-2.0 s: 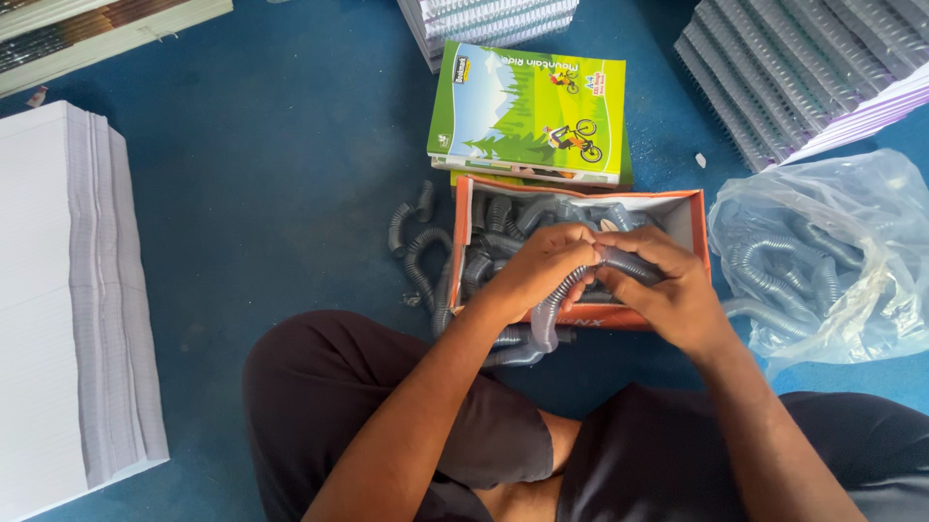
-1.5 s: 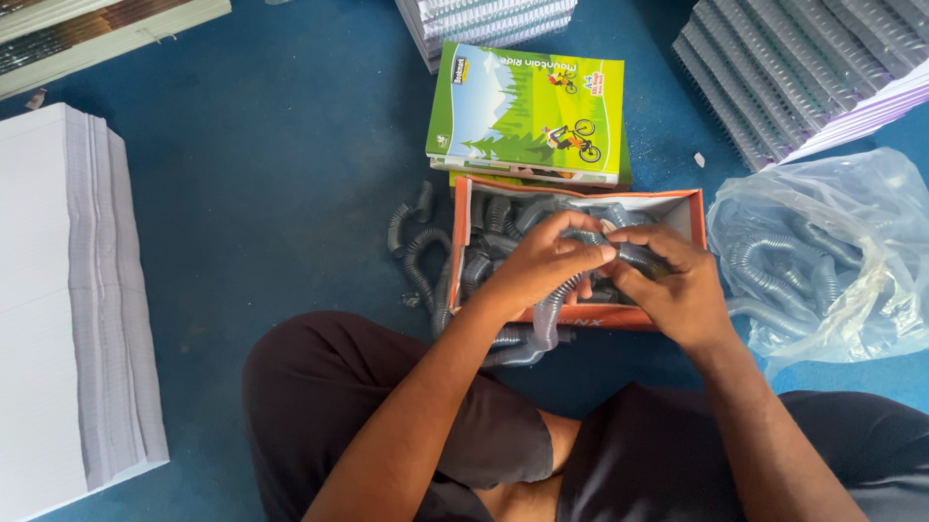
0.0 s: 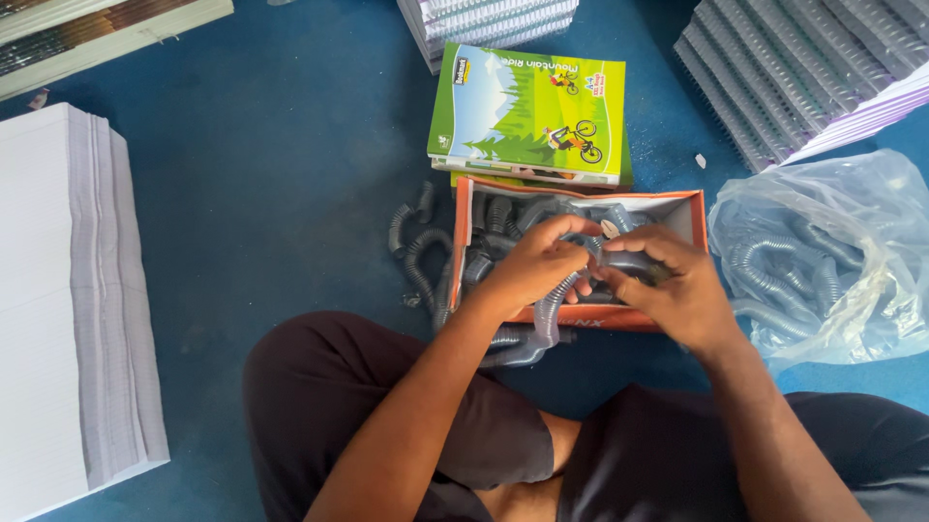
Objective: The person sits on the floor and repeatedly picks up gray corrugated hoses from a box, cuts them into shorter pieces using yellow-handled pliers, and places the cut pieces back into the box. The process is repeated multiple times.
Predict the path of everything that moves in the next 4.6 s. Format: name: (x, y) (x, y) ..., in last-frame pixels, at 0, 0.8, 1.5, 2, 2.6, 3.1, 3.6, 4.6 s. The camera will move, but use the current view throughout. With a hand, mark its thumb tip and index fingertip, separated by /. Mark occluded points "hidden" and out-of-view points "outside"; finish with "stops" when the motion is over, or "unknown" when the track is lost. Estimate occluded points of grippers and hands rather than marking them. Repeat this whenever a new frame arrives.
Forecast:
long gray corrugated hose: (556, 296) (554, 297) (559, 301) (559, 303) (533, 281) (528, 281) (527, 287) (532, 300)
yellow-handled pliers: (613, 233) (613, 233) (613, 233) (613, 233) (624, 248) (627, 246) (600, 252) (601, 260)
left hand: (587, 258)/(602, 236) (600, 261)/(608, 241) (605, 263)/(614, 246) (609, 261)/(615, 257) (554, 208)/(558, 206) (546, 206)/(551, 209) (545, 209)/(545, 209) (571, 223)/(571, 222)
right hand: (612, 280)/(611, 250) (630, 272)/(631, 245) (615, 272)/(618, 239) (623, 258)/(637, 230) (617, 284)/(640, 269) (622, 261)/(640, 264) (608, 272)/(615, 251) (596, 284)/(611, 255)

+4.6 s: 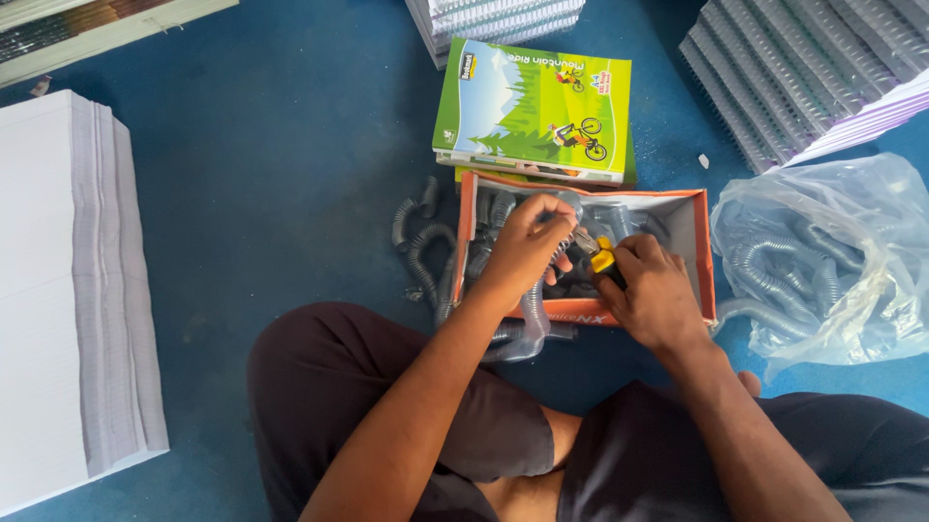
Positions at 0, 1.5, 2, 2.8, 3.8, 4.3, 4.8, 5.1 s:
long gray corrugated hose: (533, 297) (543, 290) (569, 285) (552, 265) (570, 245) stops
left hand: (573, 221)/(573, 220) (563, 203)/(566, 216) (559, 196)/(570, 197) (554, 233)/(577, 231) (603, 258)/(592, 227) (601, 249)/(597, 235) (592, 249)/(593, 235) (587, 253)/(583, 234)
right hand: (597, 282)/(612, 253) (595, 265)/(610, 253) (562, 301)/(572, 288) (614, 246)/(632, 234) (632, 243)/(621, 243) (621, 252)/(615, 250) (634, 242)/(626, 245) (599, 268)/(597, 257)

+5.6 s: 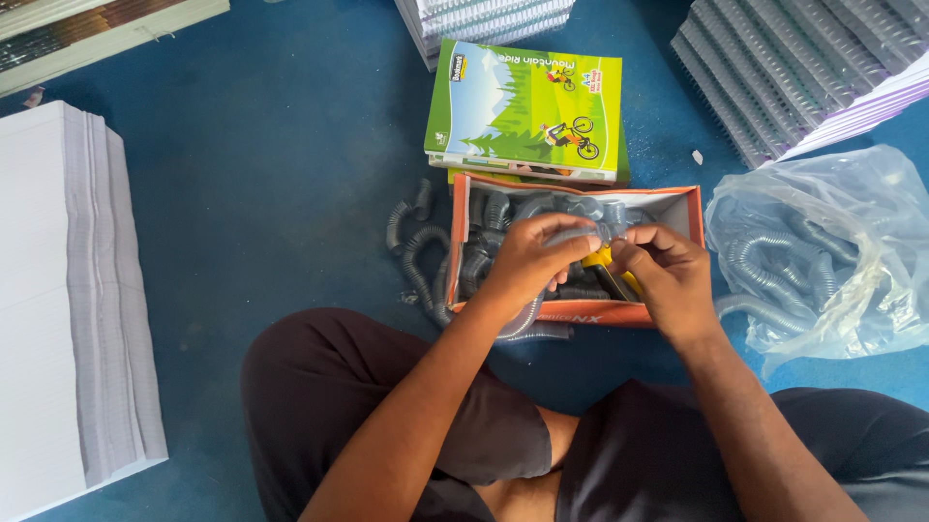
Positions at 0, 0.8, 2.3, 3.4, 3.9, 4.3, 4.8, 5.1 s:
long gray corrugated hose: (563, 239) (563, 240) (554, 257) (541, 271) (540, 271) (526, 303) (545, 273) (525, 310)
left hand: (594, 241)/(593, 230) (595, 245)/(599, 230) (571, 259)/(567, 247) (557, 275)/(561, 260) (564, 277)/(564, 265) (553, 269)/(562, 260) (564, 276)/(563, 264) (560, 266)/(561, 258)
right hand: (622, 247)/(617, 246) (621, 246)/(618, 247) (579, 284)/(582, 246) (562, 285)/(569, 257) (565, 288)/(570, 261) (569, 287)/(575, 261) (568, 289)/(568, 262) (573, 285)/(578, 264)

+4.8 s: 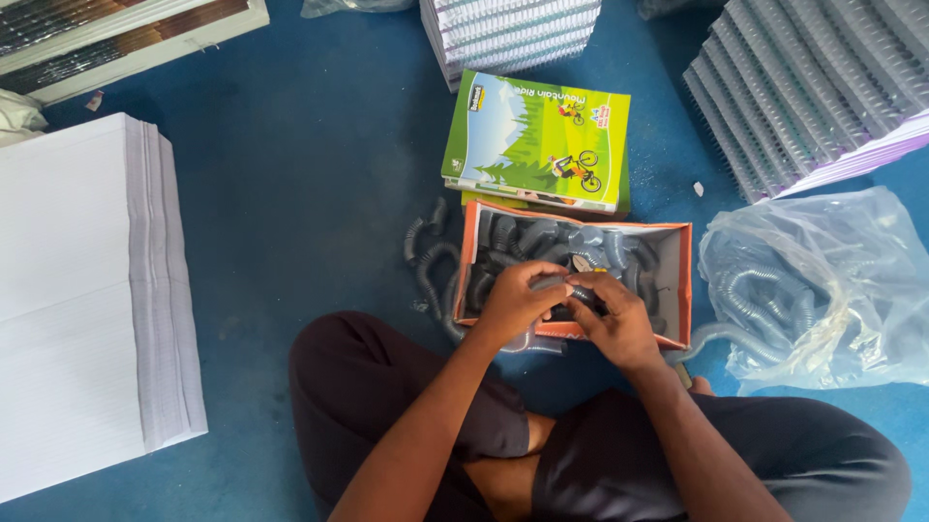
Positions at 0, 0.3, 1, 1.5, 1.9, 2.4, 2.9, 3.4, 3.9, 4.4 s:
long gray corrugated hose: (549, 286) (529, 318) (557, 276) (534, 313) (557, 275) (535, 313) (560, 275) (539, 311) (559, 276) (538, 313)
left hand: (567, 289)/(567, 277) (564, 281)/(566, 271) (577, 280)/(574, 268) (571, 274)/(583, 264) (582, 281)/(578, 267) (573, 275)/(582, 262) (577, 280)/(579, 268) (576, 277)/(583, 264) (576, 280)/(575, 268) (578, 278)/(582, 265)
right hand: (570, 303)/(571, 277) (574, 298)/(581, 279) (583, 297)/(580, 268) (590, 289)/(591, 264) (583, 301)/(578, 268) (590, 287)/(592, 262) (582, 300)/(577, 269) (593, 288)/(592, 263) (583, 300)/(577, 271) (589, 289)/(590, 267)

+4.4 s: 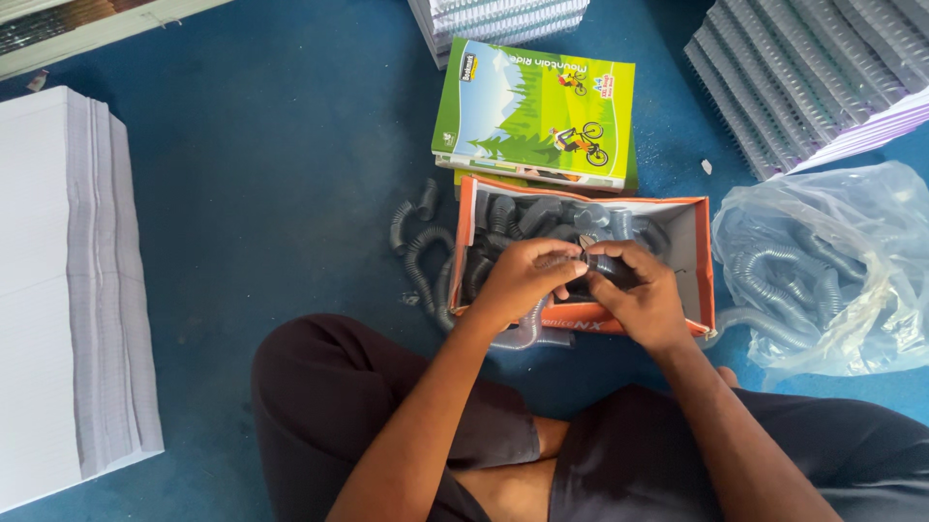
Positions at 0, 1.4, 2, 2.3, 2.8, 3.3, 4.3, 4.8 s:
long gray corrugated hose: (537, 306) (555, 268) (539, 304) (555, 268) (540, 304) (537, 293) (533, 283) (533, 284)
left hand: (580, 267)/(582, 254) (577, 270)/(573, 260) (570, 267)/(580, 255) (578, 271)/(577, 260) (573, 271)/(587, 258) (563, 255)/(561, 251) (554, 241)/(540, 244) (550, 238)/(539, 243)
right hand: (591, 279)/(591, 255) (583, 291)/(579, 259) (593, 275)/(590, 252) (581, 292)/(577, 259) (597, 272)/(593, 250) (617, 253)/(627, 233) (607, 276)/(613, 246) (603, 286)/(604, 248)

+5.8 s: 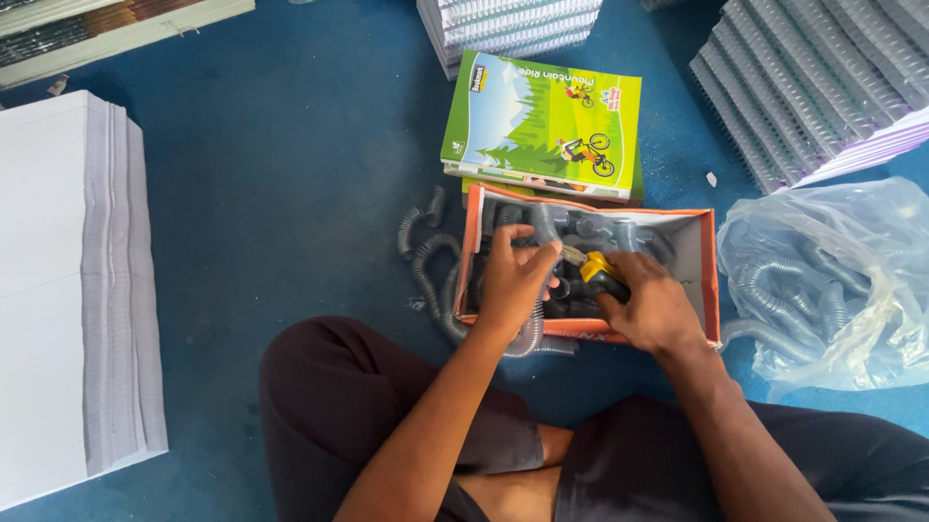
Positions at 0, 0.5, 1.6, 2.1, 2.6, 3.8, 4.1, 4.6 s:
long gray corrugated hose: (539, 300) (538, 304) (589, 290) (592, 238) (567, 279) (564, 274) stops
left hand: (556, 246)/(536, 233) (550, 240)/(533, 230) (578, 260)/(586, 268) (540, 263)/(533, 241) (585, 306)/(572, 250) (585, 285)/(579, 261) (584, 286)/(575, 254) (584, 287)/(574, 265)
right hand: (601, 295)/(612, 251) (602, 289)/(611, 253) (649, 250)/(646, 258) (691, 233)/(682, 242) (593, 266)/(584, 279) (594, 289)/(585, 271) (598, 274)/(587, 262) (593, 283)/(585, 273)

